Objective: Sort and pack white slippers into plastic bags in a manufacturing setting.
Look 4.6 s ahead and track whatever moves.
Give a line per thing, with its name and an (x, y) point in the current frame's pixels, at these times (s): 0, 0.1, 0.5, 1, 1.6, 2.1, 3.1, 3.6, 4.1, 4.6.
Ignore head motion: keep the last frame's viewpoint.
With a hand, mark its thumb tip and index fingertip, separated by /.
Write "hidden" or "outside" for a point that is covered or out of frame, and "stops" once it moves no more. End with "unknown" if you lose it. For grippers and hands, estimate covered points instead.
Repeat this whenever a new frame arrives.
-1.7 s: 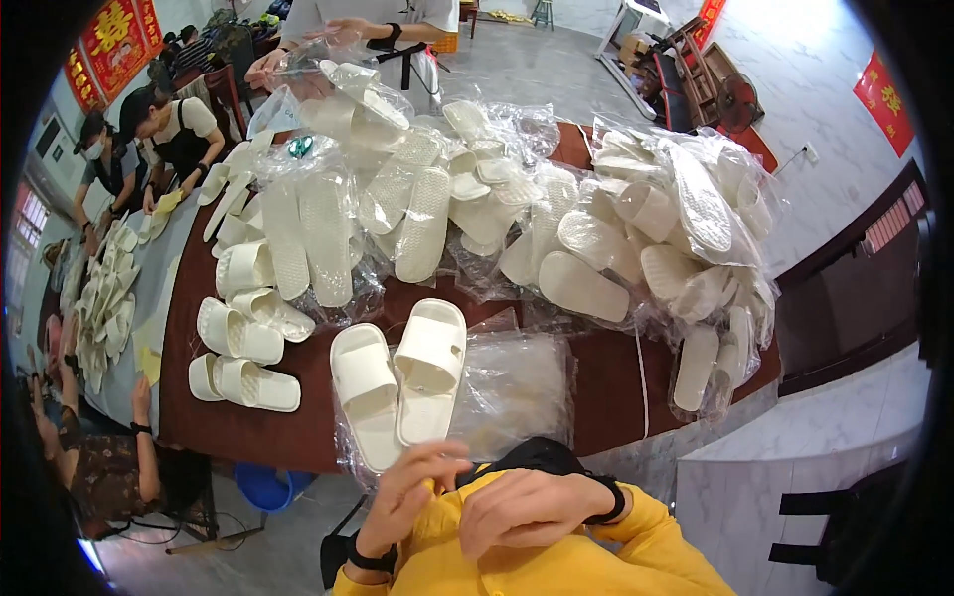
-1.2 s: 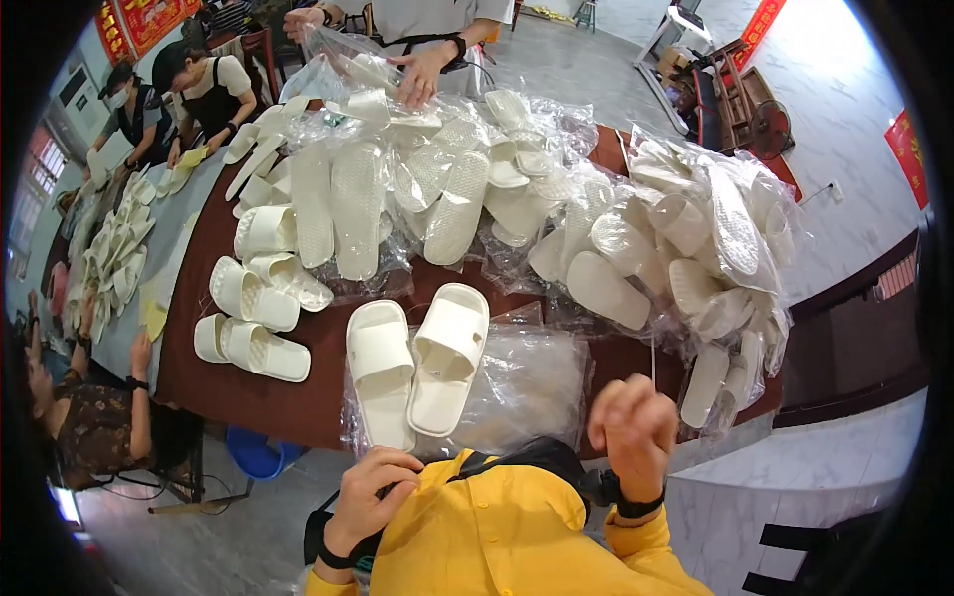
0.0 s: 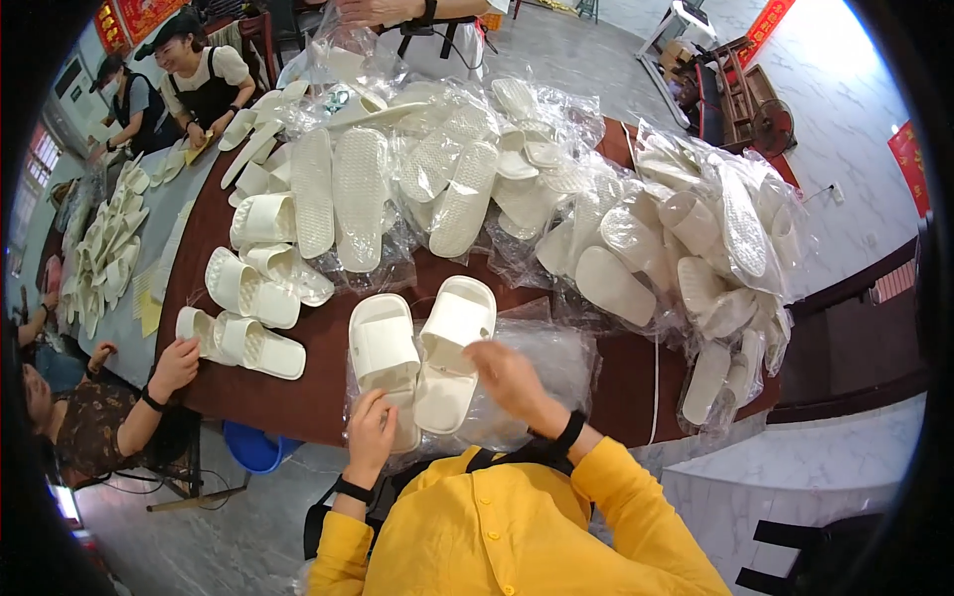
white slipper: (453, 353) (453, 353) (455, 354) (453, 366) (452, 380) stops
left hand: (393, 410)/(388, 409) (402, 401)/(395, 400) (408, 385)/(401, 391) (422, 381)/(401, 359) (430, 389)/(418, 368) (430, 388)/(417, 366) (414, 328)/(417, 319) (410, 328)/(414, 320) (414, 334)/(416, 327) (415, 338)/(417, 330)
right hand: (478, 364)/(469, 351) (498, 323)/(491, 314) (485, 278)/(492, 277) (462, 289)/(463, 289) (396, 302)/(386, 293) (403, 300)/(400, 297) (432, 336)/(422, 315) (435, 320)/(432, 306) (431, 327)/(431, 321) (430, 333)/(428, 324)

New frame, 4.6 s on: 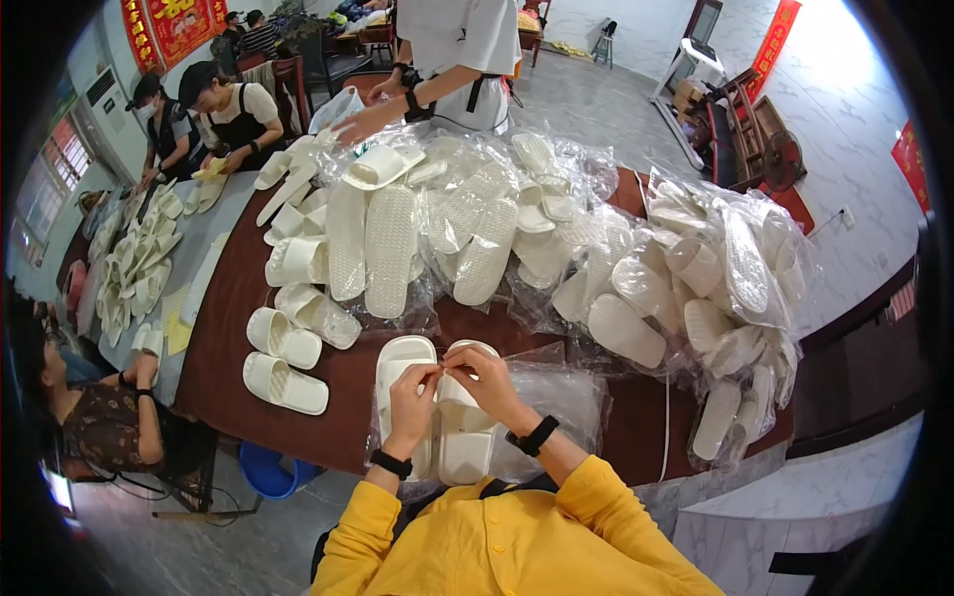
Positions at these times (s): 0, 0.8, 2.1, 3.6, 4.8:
white slipper: (405, 401) (405, 401) (235, 385) (233, 399) (233, 399)
white slipper: (468, 417) (468, 417) (279, 328) (254, 330) (254, 330)
white slipper with textured insole: (707, 328) (707, 328) (707, 328) (484, 359) (482, 356)
white slipper with textured insole: (735, 352) (735, 352) (735, 352) (479, 415) (473, 411)
clear plastic bag: (720, 341) (720, 341) (720, 341) (480, 387) (479, 386)
left hand: (436, 376)/(438, 369) (449, 381)/(448, 374) (284, 347)/(284, 335) (410, 414)/(400, 395) (417, 367)/(402, 372)
right hand: (450, 371)/(449, 363) (459, 378)/(462, 370) (679, 387)/(685, 377) (557, 388)/(553, 366) (553, 400)/(534, 371)

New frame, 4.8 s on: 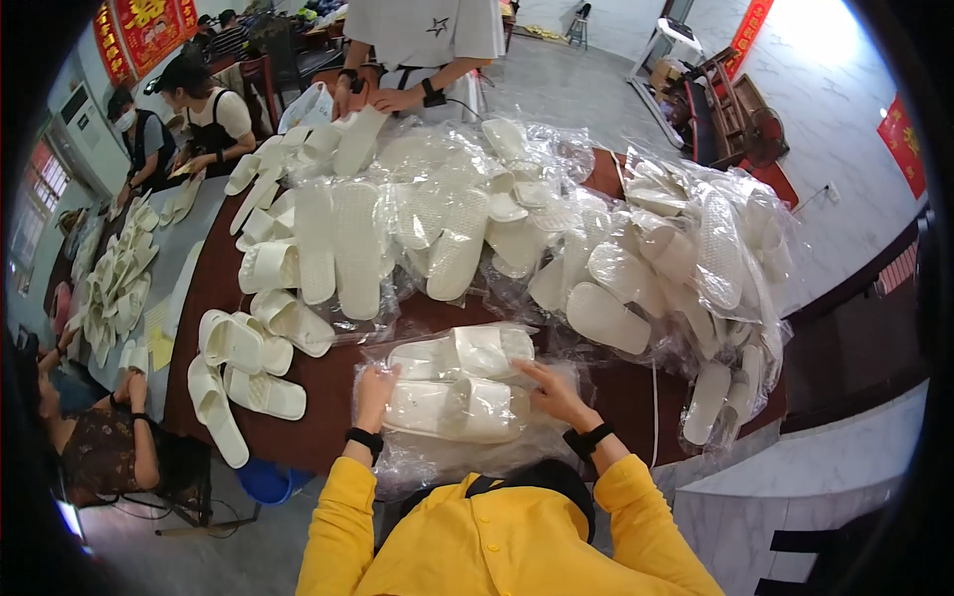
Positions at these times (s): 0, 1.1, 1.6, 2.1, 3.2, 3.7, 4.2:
white slipper with textured insole: (459, 353) (380, 390) (234, 408) (479, 414) (445, 417) (440, 414) (438, 412)
white slipper with textured insole: (455, 410) (385, 441) (257, 461) (514, 485) (493, 447) (491, 438) (492, 435)
clear plastic bag: (459, 383) (473, 421) (448, 434) (464, 422) stops
left hand: (396, 367)/(382, 372) (309, 381)/(312, 373) (164, 436)/(167, 425) (369, 475)/(364, 458) (471, 436)/(448, 403) stops
right hand: (536, 392)/(515, 364) (560, 456)/(552, 410) (522, 476)/(552, 410) (528, 459)/(539, 417) (591, 384)/(585, 378) (568, 376)/(566, 374) (738, 407)/(734, 396)

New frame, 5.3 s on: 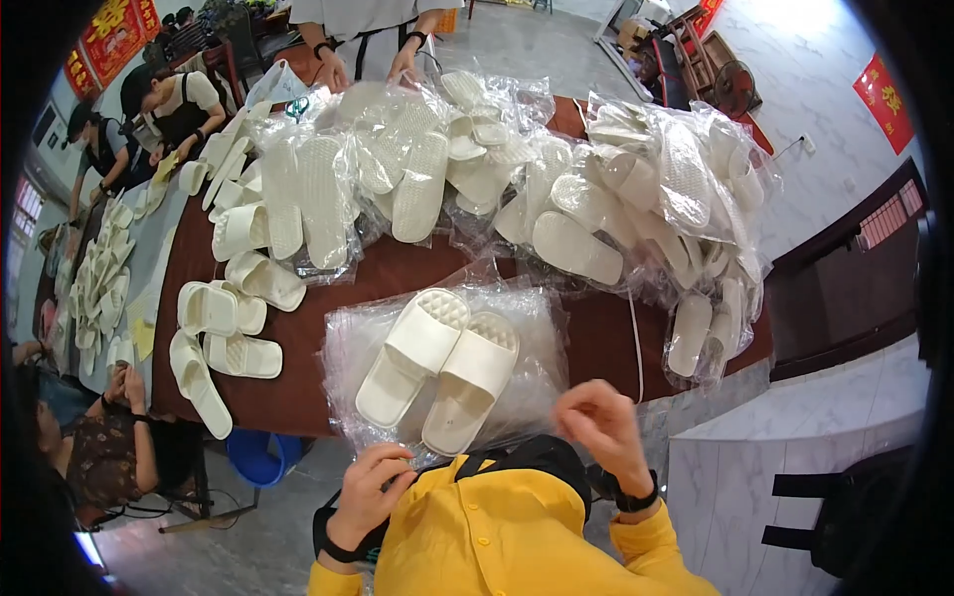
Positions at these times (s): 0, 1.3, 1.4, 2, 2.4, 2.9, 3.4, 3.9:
left hand: (413, 475)/(410, 467) (434, 392)/(429, 391) (434, 390)/(429, 390) (406, 400)/(403, 398) (403, 422)/(401, 415) (394, 416)/(392, 414) (436, 405)/(431, 400) (430, 398)/(427, 391)
right hand: (570, 412)/(566, 406) (542, 349)/(537, 343) (540, 347)/(535, 342) (528, 343)/(523, 337) (525, 352)/(520, 346) (533, 357)/(527, 352) (532, 341)/(528, 335) (517, 336)/(516, 330)

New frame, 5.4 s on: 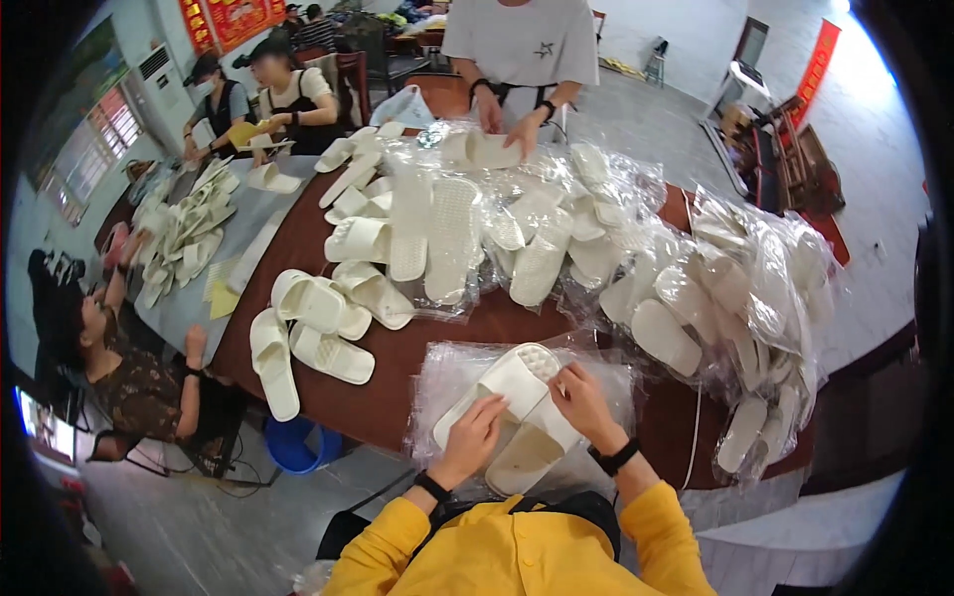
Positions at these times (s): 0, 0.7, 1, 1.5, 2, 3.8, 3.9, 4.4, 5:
white slipper with textured insole: (496, 393) (332, 263) stops
white slipper with textured insole: (540, 435) (393, 327) stops
left hand: (498, 421)/(508, 403) (531, 401)/(536, 396) (535, 401)/(540, 397) (539, 405)/(545, 399) (537, 406)/(543, 400) (391, 369)/(385, 333) (450, 406)/(449, 368) (522, 487)/(550, 442) (482, 485)/(527, 461)
right hand: (553, 389)/(555, 384) (563, 401)/(566, 381) (562, 399)/(565, 394) (555, 406)/(557, 400) (555, 406)/(557, 401) (571, 425)/(590, 407) (576, 416)/(597, 401) (598, 431)/(603, 429) (553, 491)/(560, 434)

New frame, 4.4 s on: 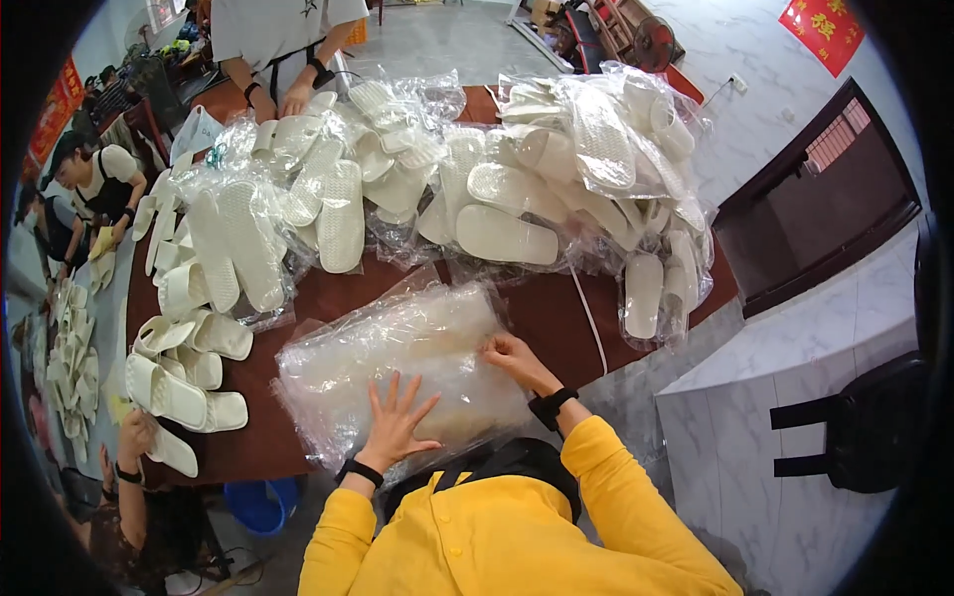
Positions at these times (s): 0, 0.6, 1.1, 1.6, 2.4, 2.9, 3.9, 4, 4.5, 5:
bagged pair of white slippers: (657, 295) (657, 295) (657, 295) (659, 287) (404, 291) (331, 317) hidden hidden hidden hidden
left hand: (439, 447)/(437, 393) (406, 461)/(428, 421) (391, 459)/(406, 420) (391, 425)/(389, 394) (381, 336)/(382, 322) (304, 353)/(327, 323) (295, 308)/(310, 281) (335, 324)/(333, 289) (408, 318)/(412, 291) (408, 296)/(407, 272)
right hand: (480, 360)/(485, 355) (474, 434)/(441, 381) (519, 365)/(517, 350) (656, 305)/(665, 308) (502, 352)/(484, 352) (407, 331)/(401, 263) (380, 266)/(390, 237) (387, 268)/(397, 238) (666, 530)/(684, 534) outside

